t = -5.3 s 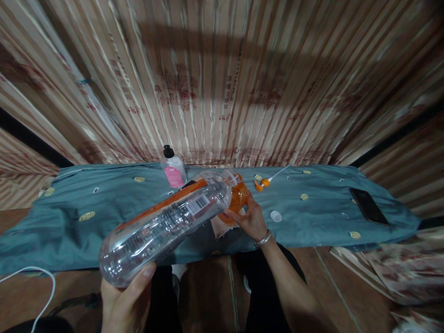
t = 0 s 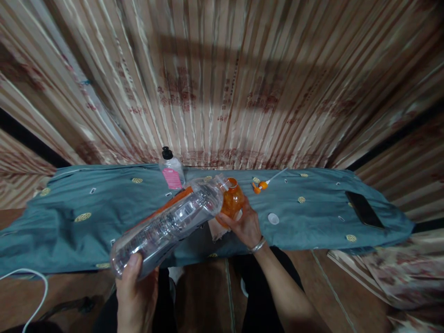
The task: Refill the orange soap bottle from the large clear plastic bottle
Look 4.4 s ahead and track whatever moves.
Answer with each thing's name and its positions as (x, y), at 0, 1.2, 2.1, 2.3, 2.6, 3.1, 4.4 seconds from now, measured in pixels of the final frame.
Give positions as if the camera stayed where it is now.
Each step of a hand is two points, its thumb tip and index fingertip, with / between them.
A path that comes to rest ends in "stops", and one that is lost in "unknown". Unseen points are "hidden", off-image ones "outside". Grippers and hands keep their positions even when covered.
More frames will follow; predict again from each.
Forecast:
left hand: (141, 249)/(140, 232) (155, 256)/(120, 228) (164, 251)/(128, 232) (160, 250)/(133, 234) (169, 249)/(139, 234) (169, 252)/(128, 233) (173, 253)/(127, 235)

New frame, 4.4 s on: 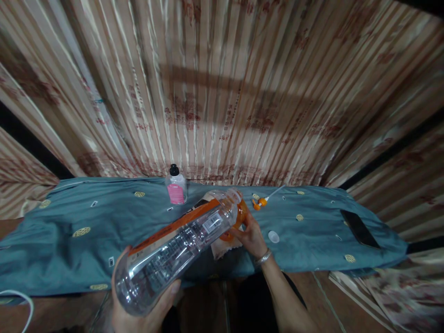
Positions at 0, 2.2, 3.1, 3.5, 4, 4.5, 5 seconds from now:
left hand: (178, 272)/(132, 252) (177, 273)/(126, 249) (182, 273)/(128, 249) (180, 272)/(135, 249) (181, 271)/(145, 249) stops

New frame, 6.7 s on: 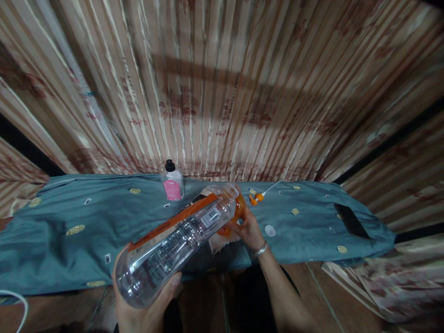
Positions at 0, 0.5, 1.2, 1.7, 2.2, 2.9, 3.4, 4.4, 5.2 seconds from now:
left hand: (179, 264)/(142, 242) (178, 266)/(135, 245) (178, 269)/(139, 247) (182, 267)/(143, 245) (182, 266)/(144, 244) (177, 263)/(147, 238) (169, 263)/(144, 241) (166, 267)/(138, 244) (165, 263)/(144, 240)

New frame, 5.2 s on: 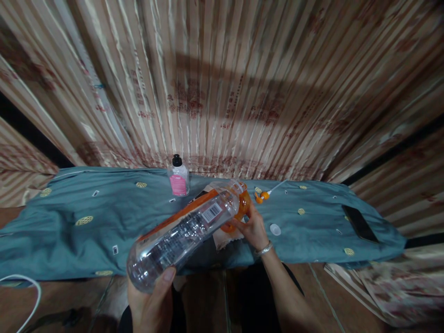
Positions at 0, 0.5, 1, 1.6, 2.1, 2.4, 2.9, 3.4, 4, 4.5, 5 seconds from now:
left hand: (173, 257)/(151, 233) (173, 258)/(147, 234) (174, 263)/(143, 237) (175, 261)/(142, 235) (176, 263)/(143, 236) (180, 260)/(149, 234) (177, 256)/(146, 233) (180, 257)/(151, 233) (189, 256)/(157, 231) (185, 256)/(148, 229) (187, 257)/(150, 230)

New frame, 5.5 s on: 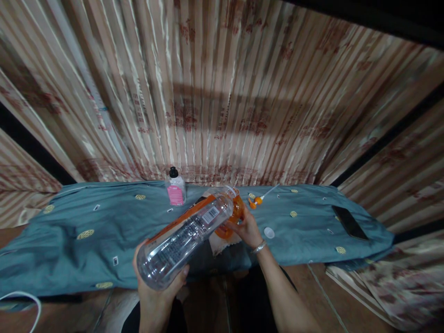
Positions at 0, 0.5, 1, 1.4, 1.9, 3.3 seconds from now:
left hand: (186, 261)/(152, 240) (187, 259)/(152, 239) (186, 261)/(150, 240) (186, 265)/(150, 244) (187, 267)/(151, 246) (190, 270)/(143, 247)

